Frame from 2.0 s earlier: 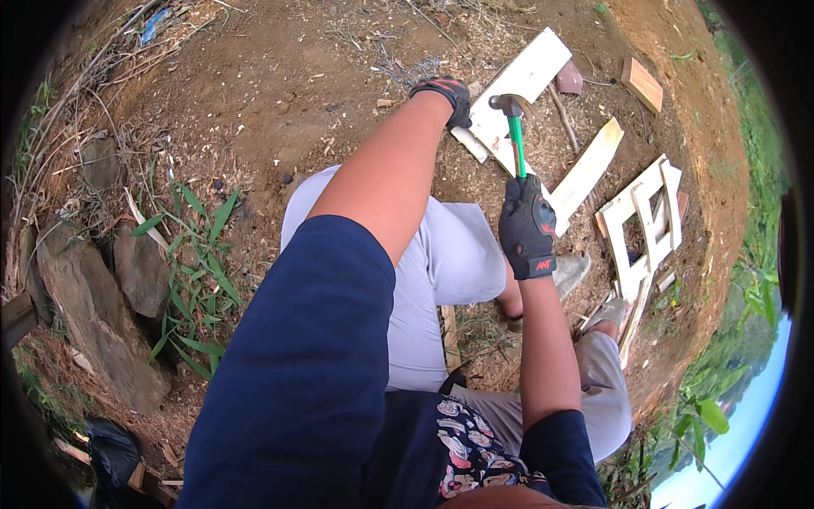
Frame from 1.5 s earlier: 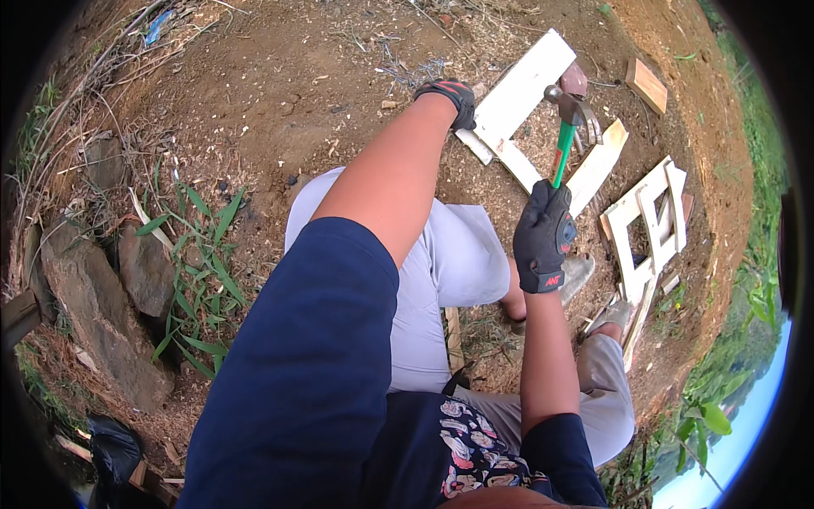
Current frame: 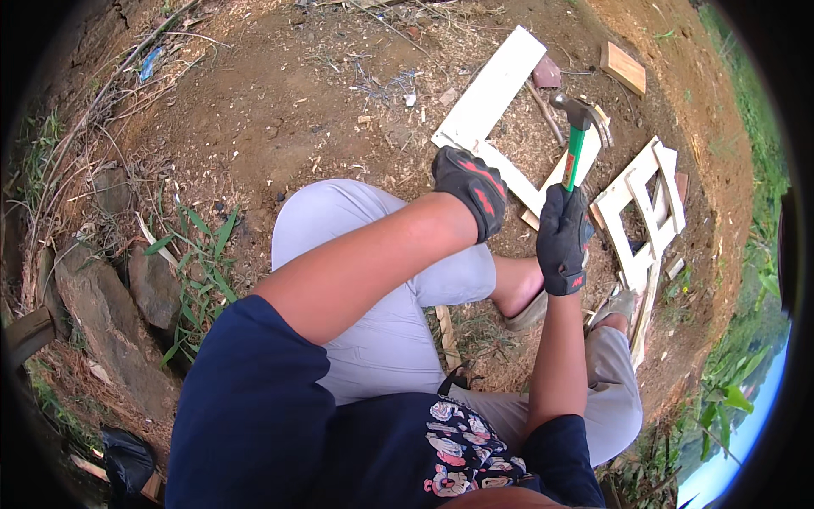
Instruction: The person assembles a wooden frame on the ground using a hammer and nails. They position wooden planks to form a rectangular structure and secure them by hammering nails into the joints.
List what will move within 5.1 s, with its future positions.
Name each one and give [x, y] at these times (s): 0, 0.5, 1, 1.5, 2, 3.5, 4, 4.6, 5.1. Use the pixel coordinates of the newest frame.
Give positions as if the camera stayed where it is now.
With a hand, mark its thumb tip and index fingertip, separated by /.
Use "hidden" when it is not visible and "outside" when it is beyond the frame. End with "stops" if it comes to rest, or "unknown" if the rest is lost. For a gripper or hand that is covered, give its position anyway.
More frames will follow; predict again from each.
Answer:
claw hammer with green handle: [574, 155] [522, 146] [515, 148] [507, 151] [485, 162] [604, 282] [588, 282] [593, 279] [529, 241]
left hand: [481, 209]/[477, 198] [517, 241]/[512, 197] [509, 223]/[508, 198] [511, 231]/[508, 203] [513, 221]/[511, 193] [385, 77]/[377, 64] [381, 80]/[375, 71] [373, 69]/[361, 62] [465, 110]/[444, 103]
right hand: [549, 194]/[552, 192] [521, 184]/[524, 184] [509, 187]/[511, 182] [505, 195]/[512, 193] [505, 188]/[510, 180] [616, 310]/[619, 316] [601, 312]/[606, 314] [605, 308]/[609, 311] [548, 270]/[548, 262]

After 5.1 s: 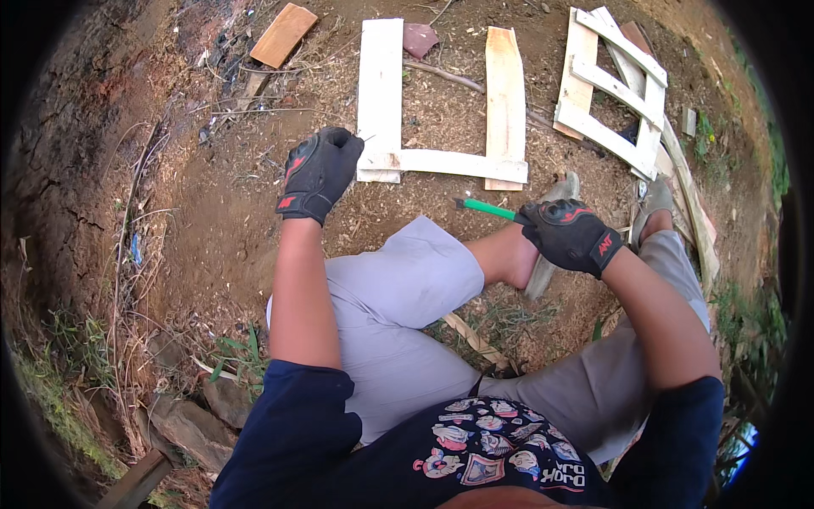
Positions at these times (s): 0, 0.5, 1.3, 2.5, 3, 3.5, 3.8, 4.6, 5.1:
claw hammer with green handle: [499, 213] [484, 186] [502, 97] [529, 116] [517, 133] [498, 119] [486, 99] [480, 99] [490, 107]
small metal nail: [369, 137] [366, 118] [476, 149] hidden hidden [469, 136] hidden hidden [399, 115]
left hand: [356, 144]/[344, 147] [355, 120]/[347, 125] [465, 145]/[458, 149] [385, 131]/[370, 132] [381, 117]/[372, 120] [459, 144]/[455, 140] [477, 161]/[475, 157] [477, 161]/[475, 148] [393, 119]/[384, 114]
right hand: [532, 230]/[532, 219] [514, 198]/[520, 193] [492, 149]/[503, 157] [527, 163]/[541, 172] [518, 176]/[529, 185] [490, 158]/[498, 161] [477, 140]/[487, 147] [470, 144]/[482, 155] [482, 152]/[492, 158]

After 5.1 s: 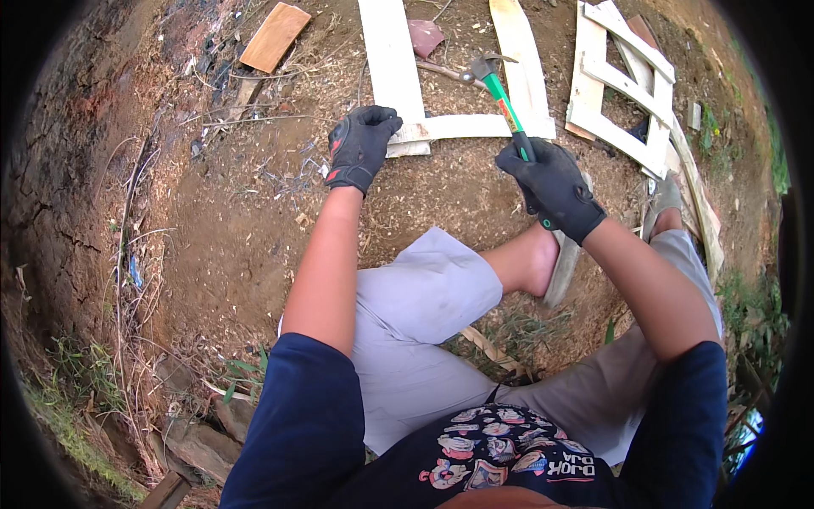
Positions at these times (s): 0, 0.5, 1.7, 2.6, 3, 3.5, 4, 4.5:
claw hammer with green handle: [506, 112] [502, 122] [464, 148] [463, 150] [451, 159] [465, 149] [458, 159] [467, 161]
small metal nail: [406, 120] [419, 126] [428, 123] [430, 121] hidden hidden hidden hidden
left hand: [399, 124]/[389, 118] [411, 129]/[404, 123] [430, 129]/[425, 127] [428, 131]/[422, 129] [424, 130]/[418, 128] [427, 132]/[420, 129] [430, 134]/[422, 130] [398, 139]/[395, 115]
right hand: [499, 161]/[509, 167] [495, 167]/[504, 172] [476, 192]/[483, 188] [471, 192]/[479, 193] [467, 194]/[476, 194] [467, 195]/[476, 195] [472, 194]/[480, 194] [481, 199]/[487, 200]

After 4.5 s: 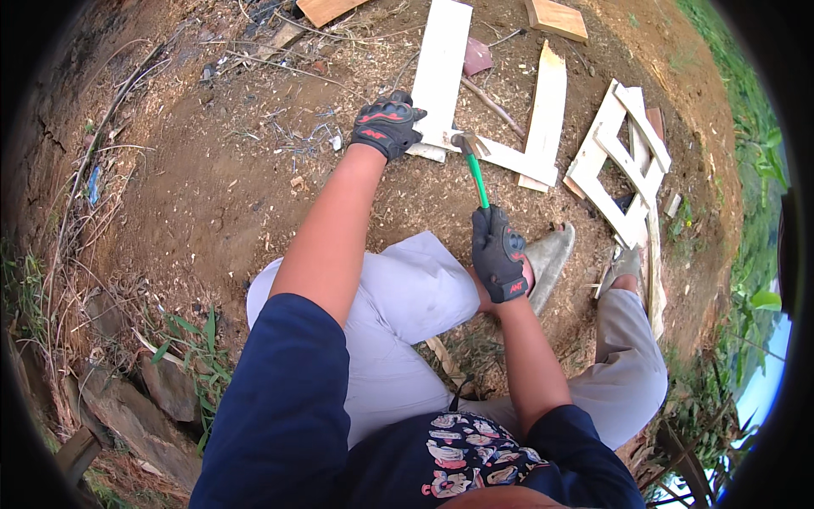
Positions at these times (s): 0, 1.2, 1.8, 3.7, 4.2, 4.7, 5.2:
claw hammer with green handle: [478, 181] [472, 181] [482, 169] [515, 174] [480, 170] [486, 167] [519, 134]
right hand: [481, 218]/[484, 221] [477, 215]/[481, 215] [475, 211]/[481, 211] [493, 198]/[497, 203] [477, 208]/[486, 208] [492, 203]/[494, 201] [510, 179]/[513, 182]

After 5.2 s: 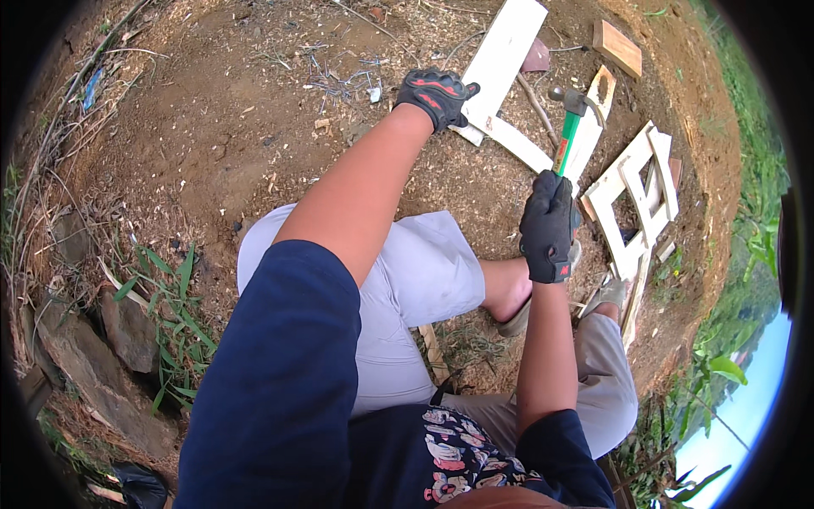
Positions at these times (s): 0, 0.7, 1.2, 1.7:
claw hammer with green handle: [565, 144] [513, 156] [558, 152] [516, 151]
right hand: [545, 184]/[544, 188] [502, 193]/[509, 195] [527, 191]/[530, 192] [511, 185]/[516, 191]

